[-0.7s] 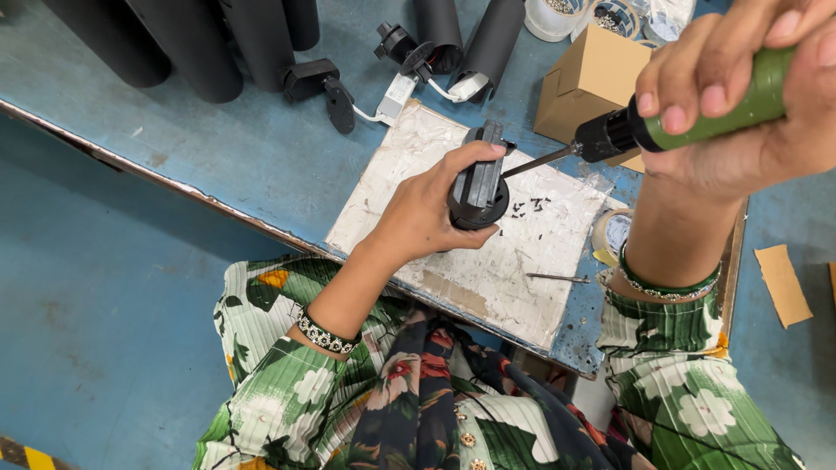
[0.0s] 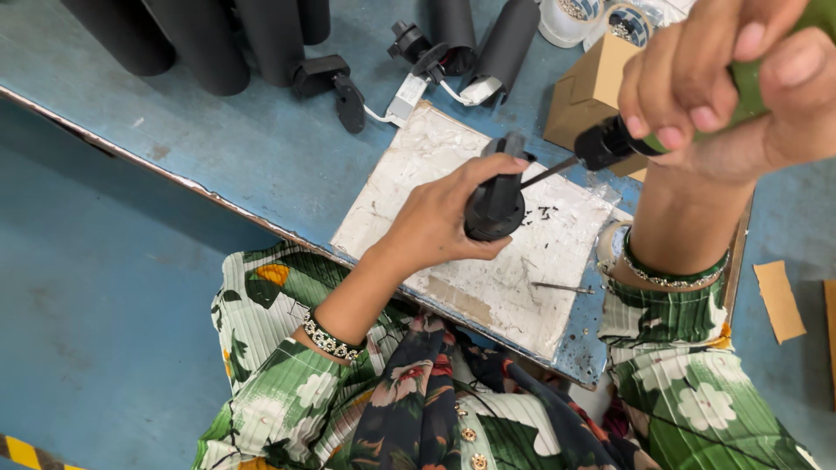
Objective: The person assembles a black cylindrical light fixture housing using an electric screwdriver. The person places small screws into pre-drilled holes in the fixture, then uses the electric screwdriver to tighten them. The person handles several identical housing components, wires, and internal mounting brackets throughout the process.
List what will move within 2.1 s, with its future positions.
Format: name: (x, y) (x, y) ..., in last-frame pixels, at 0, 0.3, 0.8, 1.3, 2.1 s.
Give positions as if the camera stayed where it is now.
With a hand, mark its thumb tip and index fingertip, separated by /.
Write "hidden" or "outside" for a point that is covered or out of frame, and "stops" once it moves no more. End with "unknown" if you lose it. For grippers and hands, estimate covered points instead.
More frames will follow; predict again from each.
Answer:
green electric screwdriver: (712, 104) (707, 114) (710, 117) (726, 72) (800, 95)
black cylindrical light fixture housing: (495, 200) (498, 201) (502, 203) (483, 205) (523, 162)
left hand: (507, 241)/(514, 162) (509, 241)/(518, 167) (512, 243)/(519, 167) (461, 239)/(512, 150) (541, 179)/(485, 148)
right hand: (818, 58)/(750, 55) (783, 90)/(735, 77) (764, 73)/(744, 72) (819, 29)/(773, 23) (451, 201)/(534, 156)

